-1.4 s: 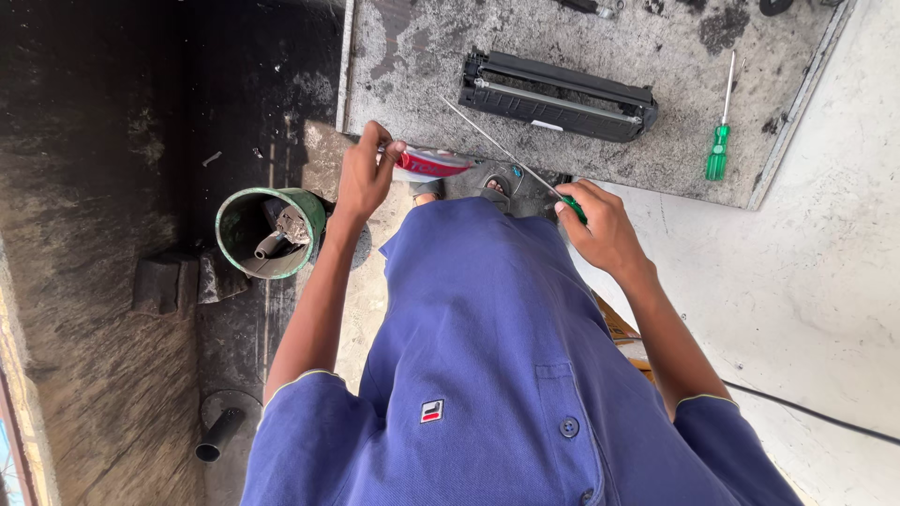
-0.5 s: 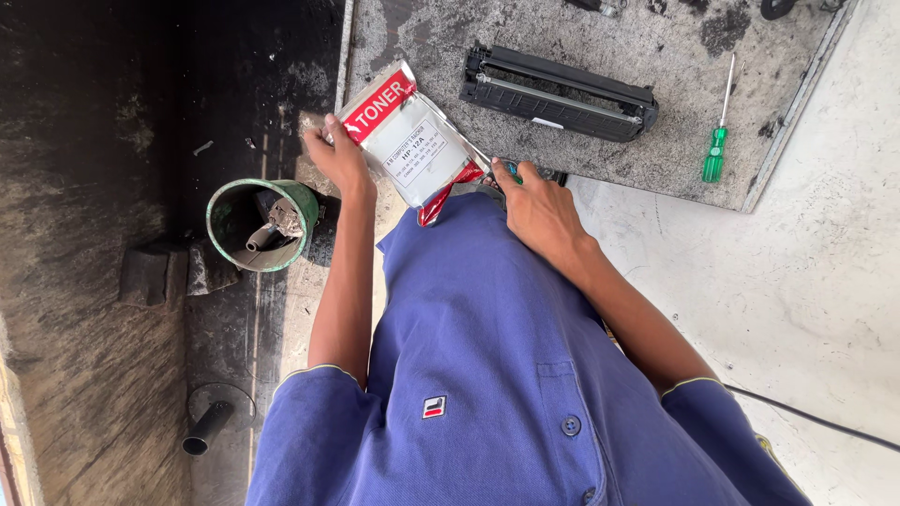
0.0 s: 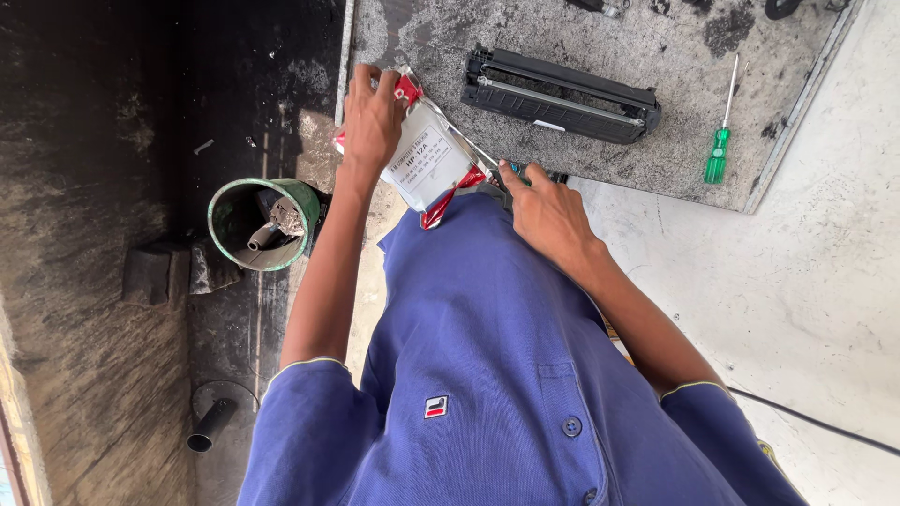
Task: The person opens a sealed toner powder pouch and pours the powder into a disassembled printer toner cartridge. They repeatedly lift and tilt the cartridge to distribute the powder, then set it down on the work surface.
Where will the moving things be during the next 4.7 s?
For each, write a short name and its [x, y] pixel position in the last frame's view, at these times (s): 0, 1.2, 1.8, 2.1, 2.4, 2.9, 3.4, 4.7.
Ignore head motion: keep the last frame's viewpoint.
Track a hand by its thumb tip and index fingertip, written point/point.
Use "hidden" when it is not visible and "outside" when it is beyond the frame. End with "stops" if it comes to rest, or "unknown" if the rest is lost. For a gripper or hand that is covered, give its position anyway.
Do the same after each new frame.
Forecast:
long green-handled screwdriver: [481, 152] [492, 119] [481, 113] [488, 105] [493, 107] [473, 122] [466, 124] [469, 118]
left hand: [400, 103]/[395, 77] [402, 121]/[417, 93] [401, 125]/[416, 96] [395, 124]/[415, 94] [390, 127]/[412, 96] [389, 128]/[410, 95] [394, 130]/[412, 98] [397, 117]/[411, 96]
right hand: [520, 195]/[508, 164] [535, 141]/[503, 125] [540, 133]/[492, 112] [564, 130]/[507, 102] [568, 130]/[512, 101] [528, 137]/[485, 119] [526, 142]/[479, 120] [527, 144]/[484, 110]

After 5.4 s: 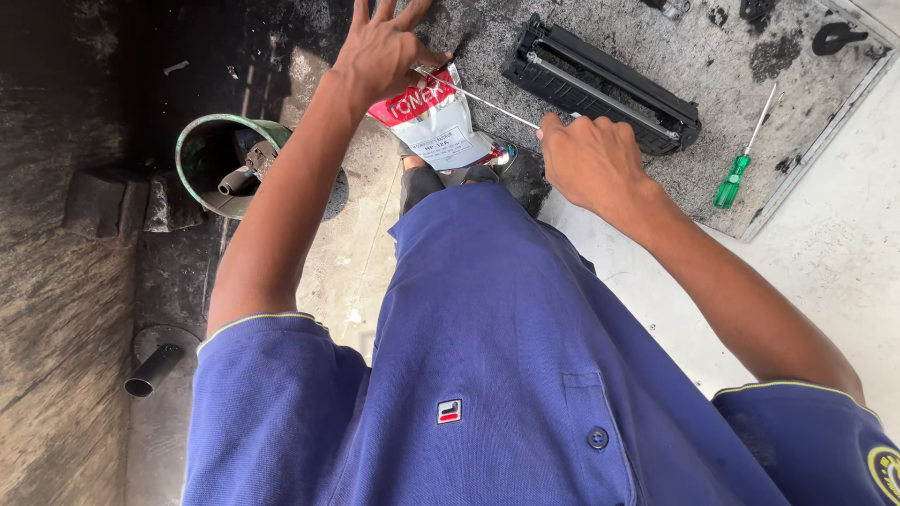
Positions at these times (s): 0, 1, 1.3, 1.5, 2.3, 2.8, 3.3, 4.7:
red and silver toner pouch: [435, 121] [441, 117] [440, 117] [438, 117] [424, 104] [417, 112] [448, 149] [462, 158]
long green-handled screwdriver: [517, 118] [550, 101] [582, 103] [578, 141] [802, 112] [780, 151] stops
left hand: [419, 91]/[446, 62] [425, 84]/[447, 62] [428, 76]/[444, 58] [420, 82]/[449, 58] [400, 68]/[426, 44] [406, 65]/[435, 46] [435, 120]/[430, 115] [438, 124]/[426, 130]
right hand: [547, 134]/[559, 135] [599, 137]/[598, 119] [624, 139]/[626, 139] [611, 170]/[625, 174] [759, 153]/[779, 137] [431, 78]/[450, 69] [463, 138]/[470, 138] [470, 102]/[483, 121]

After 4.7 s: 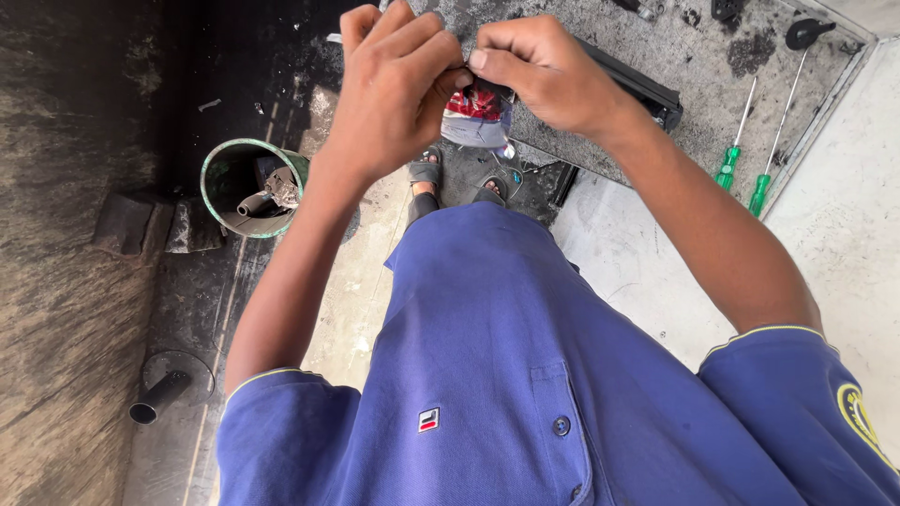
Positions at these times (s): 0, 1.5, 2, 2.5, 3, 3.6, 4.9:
red and silver toner pouch: [475, 110] [421, 42] [427, 93] [451, 130] [467, 159] [446, 138] [439, 197]
left hand: [454, 71]/[443, 74] outside [442, 9]/[433, 14] [457, 56]/[436, 78] [498, 99]/[446, 74] [466, 56]/[439, 88] [265, 30]/[292, 67]
right hand: [482, 62]/[495, 83] [438, 3]/outside [449, 37]/[464, 22] [473, 79]/[484, 71] [486, 96]/[488, 86] [458, 95]/[472, 89] [453, 162]/[471, 169]

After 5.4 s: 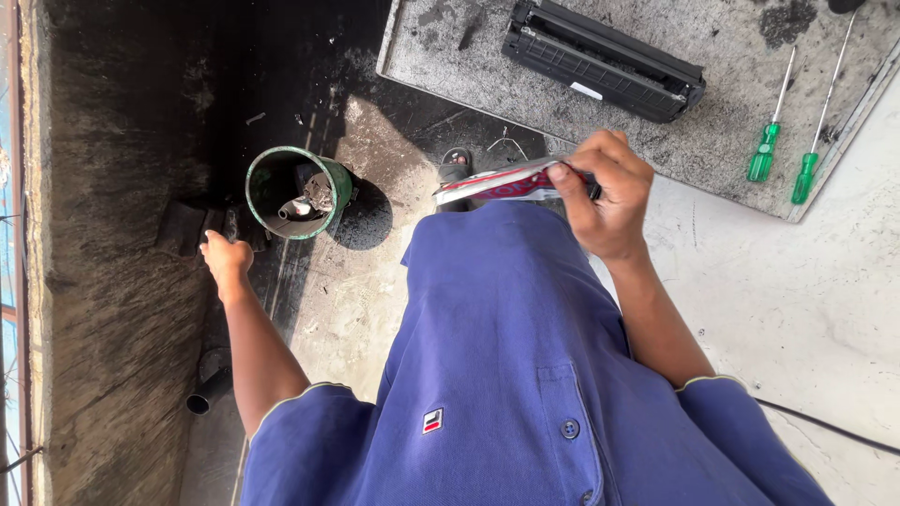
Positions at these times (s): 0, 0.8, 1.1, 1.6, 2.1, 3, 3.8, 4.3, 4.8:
red and silver toner pouch: [509, 181] [571, 190] [591, 186] [587, 197] [606, 186] [786, 234] outside [856, 218] [850, 222]
left hand: [236, 237]/[205, 219] [546, 196]/[558, 190] [559, 204]/[565, 195] [565, 190]/[567, 178] [568, 197]/[575, 192] outside outside outside outside
right hand: [551, 164]/[563, 168] [581, 215]/[592, 193] [607, 213]/[624, 203] [607, 212]/[626, 215] [629, 194]/[642, 200] [569, 140]/[584, 122] [791, 206]/[790, 168] [824, 236]/[822, 190] [793, 241]/[796, 163]

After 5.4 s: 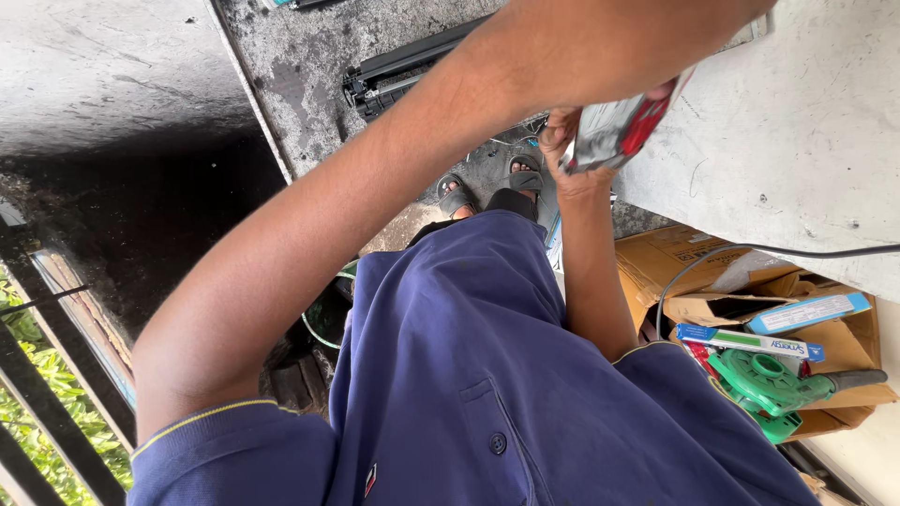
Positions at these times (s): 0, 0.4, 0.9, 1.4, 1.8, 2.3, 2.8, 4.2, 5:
red and silver toner pouch: [619, 119] [688, 99] [751, 100] [730, 107] [625, 65] [507, 85] [505, 95] [471, 144] [462, 122]
black toner cartridge: [415, 70] [415, 70] [448, 92] [436, 112] [406, 96] [407, 128] [402, 135] stops
right hand: [644, 104]/[602, 86] [682, 128]/[632, 82] [730, 148]/[691, 114] [716, 153]/[684, 113] [647, 137]/[628, 103] [545, 124]/[555, 95] [544, 147]/[574, 106] [496, 208]/[536, 162] [501, 172]/[544, 128]

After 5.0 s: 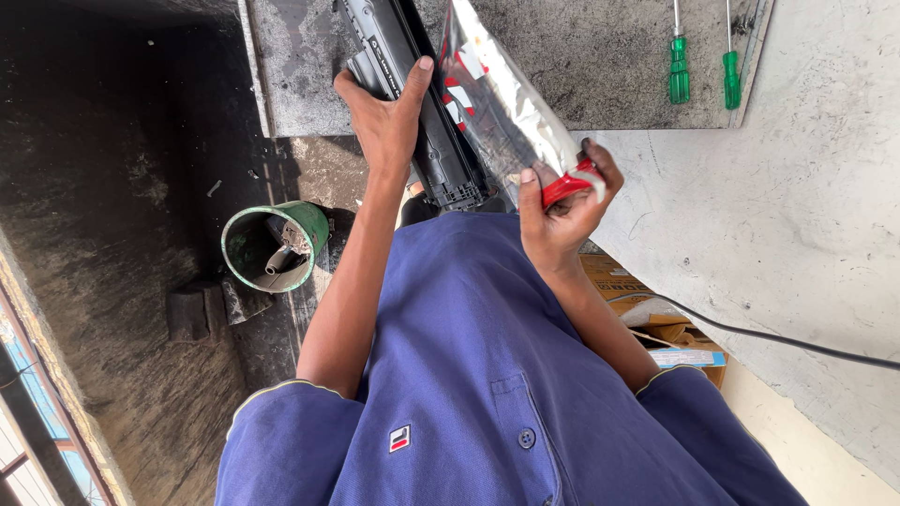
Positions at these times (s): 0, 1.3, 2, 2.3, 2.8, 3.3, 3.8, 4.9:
red and silver toner pouch: [509, 110] [535, 105] [551, 70] [563, 60] [566, 73] [559, 85] [543, 94] [533, 102]
black toner cartridge: [413, 96] [430, 89] [426, 84] [424, 87] [421, 87] [424, 82] [423, 79] [416, 72]
left hand: [428, 68]/[351, 71] [428, 33]/[364, 36] [426, 33]/[356, 30] [432, 35]/[355, 30] [431, 35]/[360, 29] [433, 27]/[355, 23] [430, 24]/[357, 21] [421, 14]/[347, 6]
right hand: [528, 175]/[590, 148] [485, 225]/[516, 165] [488, 128]/[484, 117] [500, 114]/[500, 96] [515, 123]/[523, 101] [515, 134]/[541, 118] [506, 144]/[507, 131] [502, 154]/[502, 149]

